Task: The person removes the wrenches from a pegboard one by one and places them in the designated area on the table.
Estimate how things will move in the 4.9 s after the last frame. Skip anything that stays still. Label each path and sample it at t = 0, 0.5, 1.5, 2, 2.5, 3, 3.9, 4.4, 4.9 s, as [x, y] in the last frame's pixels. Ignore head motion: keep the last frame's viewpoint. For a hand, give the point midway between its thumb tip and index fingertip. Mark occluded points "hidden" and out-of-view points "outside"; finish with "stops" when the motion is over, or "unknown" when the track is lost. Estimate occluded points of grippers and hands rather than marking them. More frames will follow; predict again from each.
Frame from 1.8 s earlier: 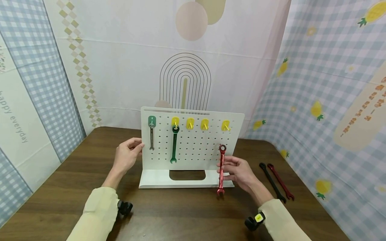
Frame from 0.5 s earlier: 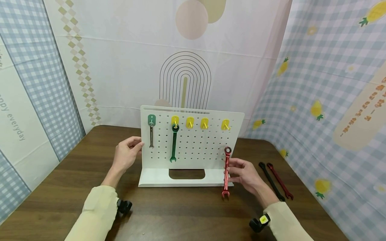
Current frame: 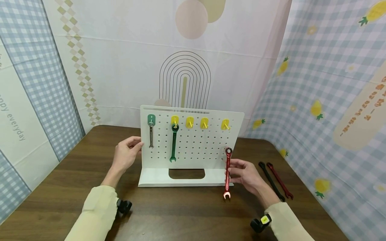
red wrench: [228, 173] [229, 175] [235, 178] [239, 179] [242, 180] [245, 180] [251, 182] [254, 182] [256, 182]
right hand: [228, 166] [231, 166] [237, 168] [240, 169] [242, 170] [245, 170] [251, 171] [254, 172] [256, 172]

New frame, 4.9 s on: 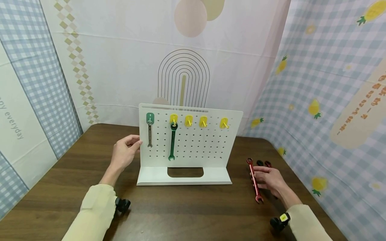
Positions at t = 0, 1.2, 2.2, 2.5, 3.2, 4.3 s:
right hand: [254, 171] [257, 173] [261, 173] [262, 172] [257, 163] [235, 155]

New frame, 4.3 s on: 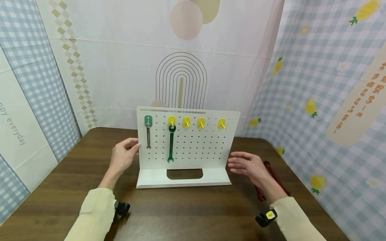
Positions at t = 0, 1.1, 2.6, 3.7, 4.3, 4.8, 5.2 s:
right hand: [233, 156] [213, 150] [192, 146] [179, 144] [174, 143] [171, 145] [169, 147]

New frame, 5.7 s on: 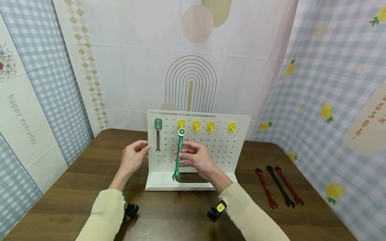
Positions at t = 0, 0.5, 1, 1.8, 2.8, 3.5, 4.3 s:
green wrench: [179, 155] [179, 154] [180, 154] [191, 157] [202, 163] [210, 167] [218, 170]
right hand: [179, 149] [179, 148] [181, 148] [190, 152] [202, 158] [211, 162] [219, 164]

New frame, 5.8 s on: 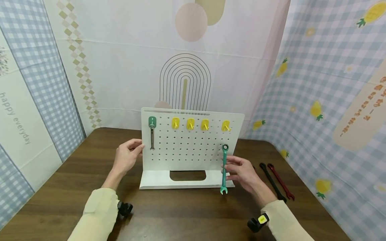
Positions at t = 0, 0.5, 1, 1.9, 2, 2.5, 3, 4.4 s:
green wrench: [224, 169] [231, 171] [238, 172] [247, 178] [249, 179] [251, 181] [247, 184] [247, 184]
right hand: [225, 162] [232, 162] [238, 163] [248, 171] [248, 172] [250, 174] [251, 175] [225, 156]

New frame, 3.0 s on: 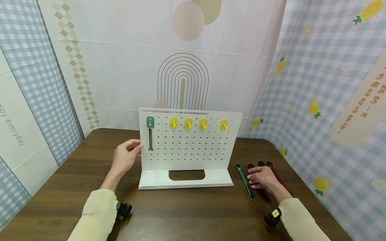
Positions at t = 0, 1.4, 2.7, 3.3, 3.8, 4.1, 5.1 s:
right hand: [250, 174] [223, 155] [196, 148] [187, 147] [178, 145] [170, 144] [153, 140]

